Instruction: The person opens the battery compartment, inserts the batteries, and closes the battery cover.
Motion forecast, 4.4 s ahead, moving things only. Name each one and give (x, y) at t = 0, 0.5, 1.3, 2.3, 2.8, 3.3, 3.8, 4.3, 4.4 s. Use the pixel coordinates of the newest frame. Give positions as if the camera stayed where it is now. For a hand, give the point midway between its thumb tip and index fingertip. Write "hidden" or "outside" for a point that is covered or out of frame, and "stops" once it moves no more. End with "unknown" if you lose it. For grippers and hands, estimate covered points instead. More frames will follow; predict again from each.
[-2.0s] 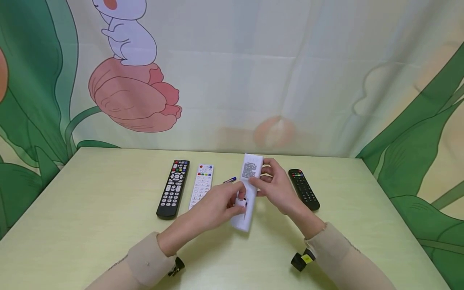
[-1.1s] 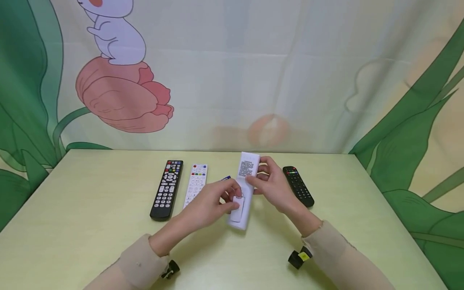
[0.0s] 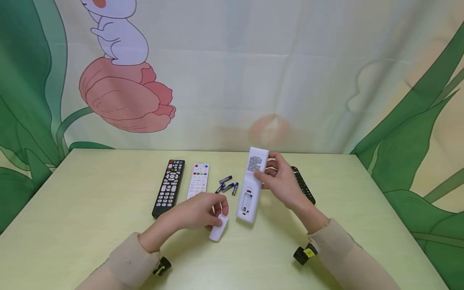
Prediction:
left hand: (219, 211) (216, 212) (220, 210) (227, 190) (229, 186) stops

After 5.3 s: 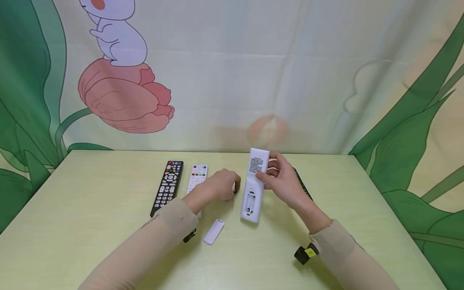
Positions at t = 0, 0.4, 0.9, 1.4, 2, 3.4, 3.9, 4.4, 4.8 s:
blue AAA battery: (235, 189) (236, 189) (235, 195) (235, 189) (241, 193) (244, 197) stops
left hand: (229, 187) (231, 186) (226, 185) (227, 181) (235, 184) (240, 189) stops

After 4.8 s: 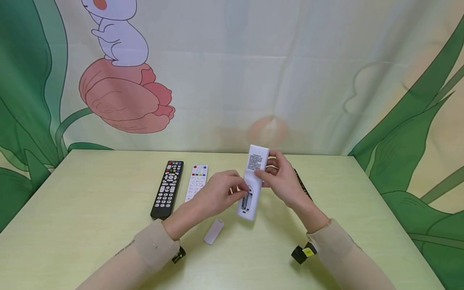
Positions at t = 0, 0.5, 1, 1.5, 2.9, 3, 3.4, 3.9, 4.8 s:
left hand: (241, 189) (239, 178) (239, 179) (238, 181) (238, 180) (237, 178) (230, 174) (226, 179) (226, 181)

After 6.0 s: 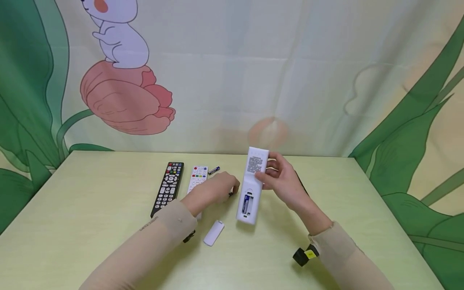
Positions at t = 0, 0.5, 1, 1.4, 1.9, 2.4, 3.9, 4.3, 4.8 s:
blue AAA battery: (232, 192) (231, 190) (227, 184) (227, 180) (231, 179) (239, 183) (247, 199) (248, 202) (247, 205)
left hand: (226, 188) (226, 186) (224, 181) (225, 177) (229, 176) (236, 180) (240, 194) (239, 193) (240, 199)

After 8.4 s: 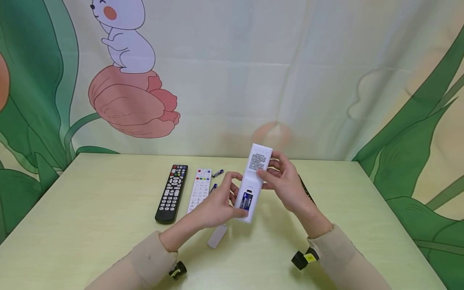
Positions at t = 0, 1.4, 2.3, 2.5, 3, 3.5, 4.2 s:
white battery cover: (218, 236) (218, 236) (219, 236) (220, 235) (223, 234) (228, 227) (237, 212)
left hand: (239, 190) (221, 216) (219, 224) (220, 222) (224, 219) (229, 212) (235, 200)

